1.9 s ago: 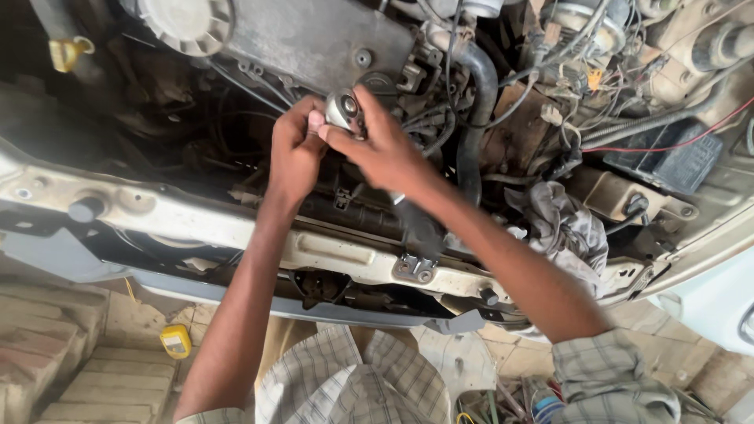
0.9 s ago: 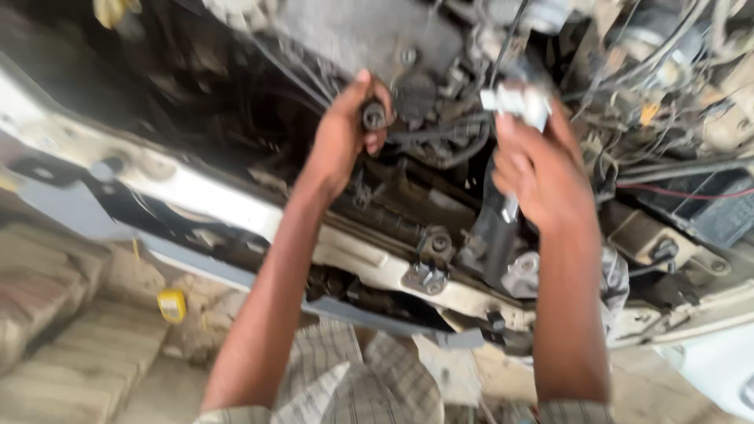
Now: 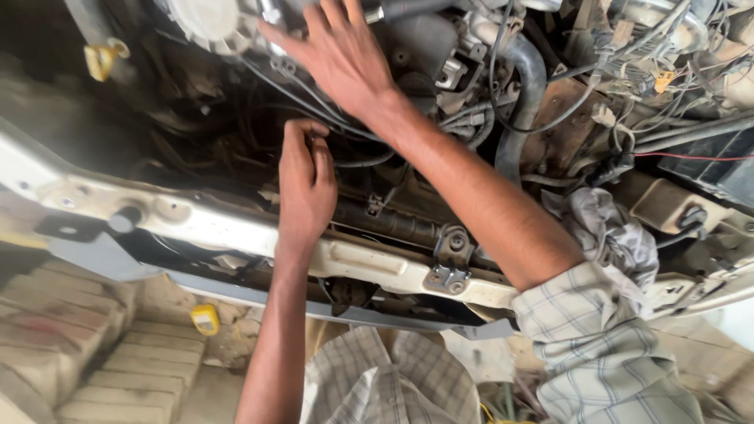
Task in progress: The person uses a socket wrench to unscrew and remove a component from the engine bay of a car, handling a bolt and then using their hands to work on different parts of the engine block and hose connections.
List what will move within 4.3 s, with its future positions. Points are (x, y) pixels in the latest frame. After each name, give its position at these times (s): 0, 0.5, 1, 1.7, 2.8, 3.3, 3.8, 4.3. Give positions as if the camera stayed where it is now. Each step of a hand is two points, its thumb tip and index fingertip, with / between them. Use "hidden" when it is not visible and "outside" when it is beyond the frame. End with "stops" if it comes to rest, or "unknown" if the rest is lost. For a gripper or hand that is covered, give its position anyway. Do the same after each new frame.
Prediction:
dark metal socket: (311, 138) (319, 141) (352, 163) (350, 206) (355, 183) (352, 180) stops
left hand: (319, 139)/(321, 134) (334, 143)/(319, 123) (367, 172)/(348, 154) (362, 203)/(352, 193) (362, 194)/(350, 183) (363, 189)/(351, 178) (357, 187)/(346, 179) (357, 187)/(347, 183)
right hand: (329, 36)/(265, 18) (394, 61)/(330, 18) (508, 156)/(532, 145) (557, 98)/(553, 93) (578, 67)/(556, 83) (583, 62)/(559, 82) (574, 69)/(552, 75) (585, 81)/(561, 87)

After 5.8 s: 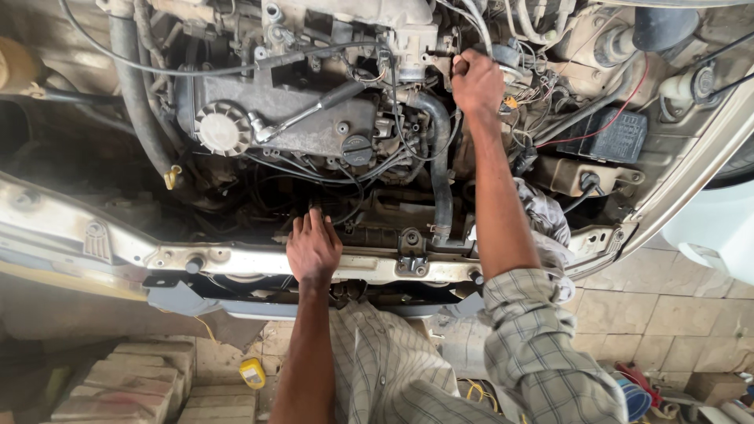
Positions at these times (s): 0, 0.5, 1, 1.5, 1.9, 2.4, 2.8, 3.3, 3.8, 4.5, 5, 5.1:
right hand: (466, 68)/(459, 68) (447, 50)/(458, 42) (452, 30)/(447, 28) (451, 32)/(460, 24) (459, 34)/(466, 25) (449, 54)/(451, 39) (463, 32)/(464, 37) (419, 52)/(424, 40) (455, 39)/(459, 24) (469, 110)/(453, 120) (466, 116)/(454, 124) (464, 116)/(453, 124)

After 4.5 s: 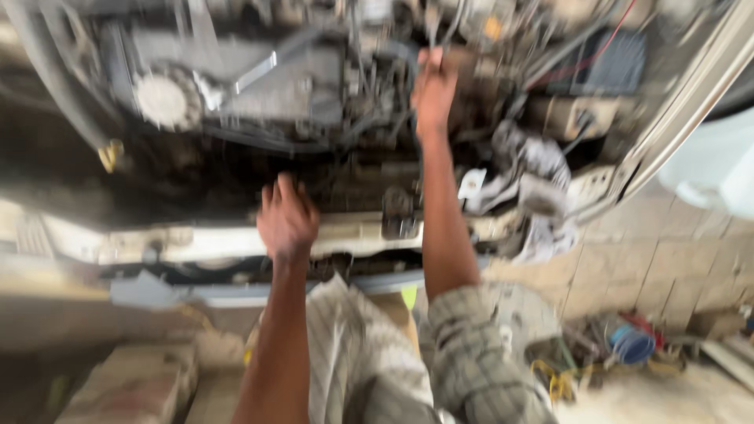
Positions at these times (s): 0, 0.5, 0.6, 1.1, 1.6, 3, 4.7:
left hand: (299, 191)/(292, 193) (298, 195)/(291, 196) (298, 194)/(292, 198) (292, 195)/(286, 193) (296, 199)/(291, 198) (369, 104)/(367, 93) unknown
right hand: (437, 52)/(422, 68) (436, 62)/(424, 73) (433, 60)/(422, 71) (427, 85)/(433, 72) (444, 192)/(456, 169) (411, 191)/(413, 187) (412, 188)/(412, 186)

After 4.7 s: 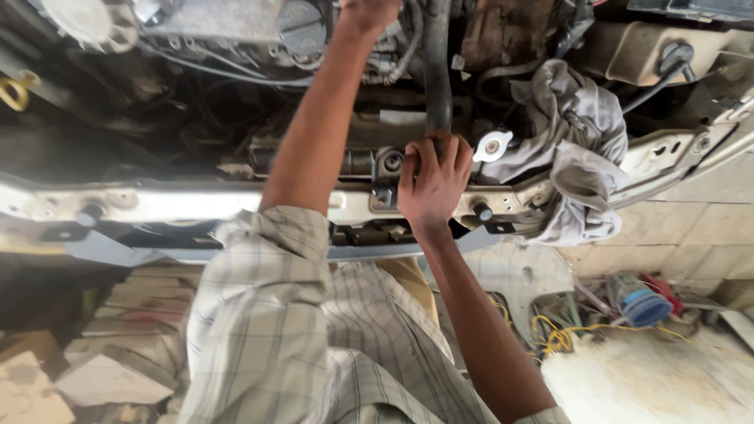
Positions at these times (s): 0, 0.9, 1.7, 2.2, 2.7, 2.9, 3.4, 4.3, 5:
chrome ratchet wrench with black grip: (153, 9) (153, 9) (153, 9) (153, 9) (153, 9) (153, 9) (153, 9) (153, 9) (98, 18)
dark metal socket: hidden hidden outside (356, 81) (282, 131) (267, 145) (274, 136) (239, 145) hidden
right hand: (413, 153)/(413, 151) (419, 158)/(423, 152) (426, 151)/(427, 149) (423, 141)/(429, 137) (313, 144)/(311, 125) (275, 151)/(270, 135) (279, 116)/(298, 120) (294, 132)/(304, 128) (169, 24)/outside

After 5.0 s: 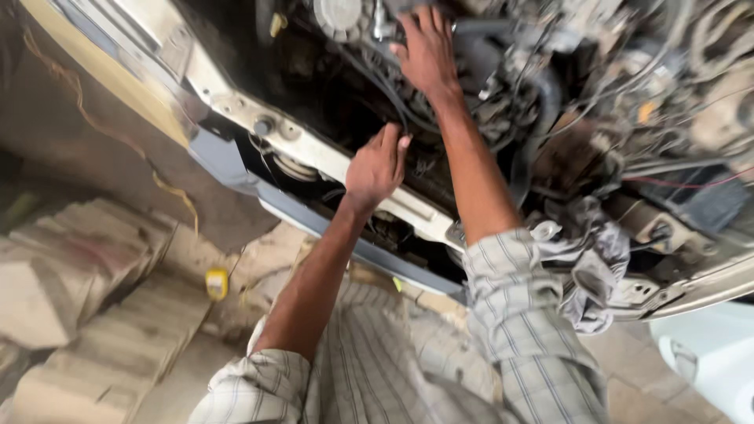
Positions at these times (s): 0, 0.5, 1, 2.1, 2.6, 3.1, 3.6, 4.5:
chrome ratchet wrench with black grip: (438, 28) (480, 27) (446, 230) (454, 234) (433, 245) (428, 241) (446, 234) (432, 227)
dark metal socket: hidden hidden (423, 151) (437, 179) (448, 179) (440, 192) (439, 171) (443, 174)
left hand: (405, 140)/(397, 138) (409, 128)/(397, 128) (417, 141)/(424, 146) (447, 163)/(431, 176) (457, 177)/(453, 176) (450, 188)/(444, 178) (453, 163)/(443, 169) (449, 176)/(449, 166)
right hand: (398, 43)/(405, 16) (463, 45)/outside (468, 177)/(464, 188) (457, 214)/(462, 206) (482, 203)/(463, 201) (478, 181)/(449, 211) (466, 188)/(467, 182) (476, 169)/(451, 193)

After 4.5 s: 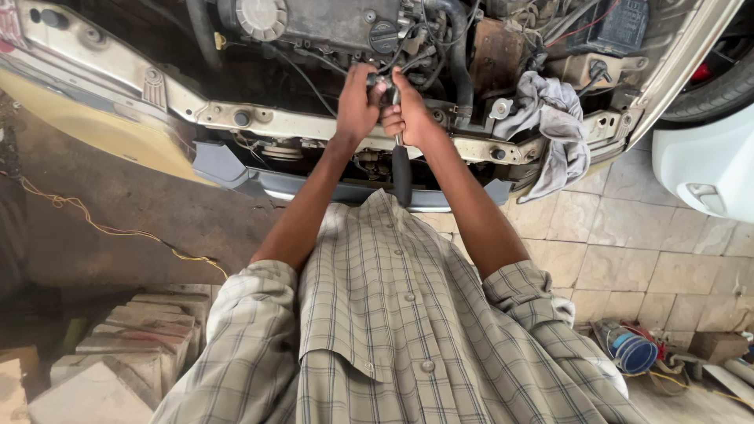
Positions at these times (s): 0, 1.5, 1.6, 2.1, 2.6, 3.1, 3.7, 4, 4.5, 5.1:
chrome ratchet wrench with black grip: (399, 141) (389, 144) (389, 144) (382, 144) (391, 112) (385, 150) (377, 137) (396, 114) (381, 140) (394, 137)
dark metal socket: (375, 86) (367, 88) (369, 84) (354, 90) (354, 94) (339, 95) (338, 79) (340, 95) (343, 79) (322, 74)
left hand: (380, 84)/(375, 77) (379, 77)/(374, 76) (377, 72)/(371, 74) (357, 80)/(357, 78) (358, 79)/(359, 88) (349, 84)/(349, 90) (343, 64)/(343, 72) (346, 78)/(348, 91) (350, 70)/(350, 75) (327, 66)/(340, 68)
right hand: (397, 69)/(393, 101) (394, 75)/(386, 100) (391, 75)/(388, 104) (373, 76)/(373, 99) (364, 92)/(386, 82) (362, 84)/(372, 97) (370, 57)/(366, 86) (348, 99)/(365, 87) (367, 71)/(370, 95) (397, 75)/(398, 82)

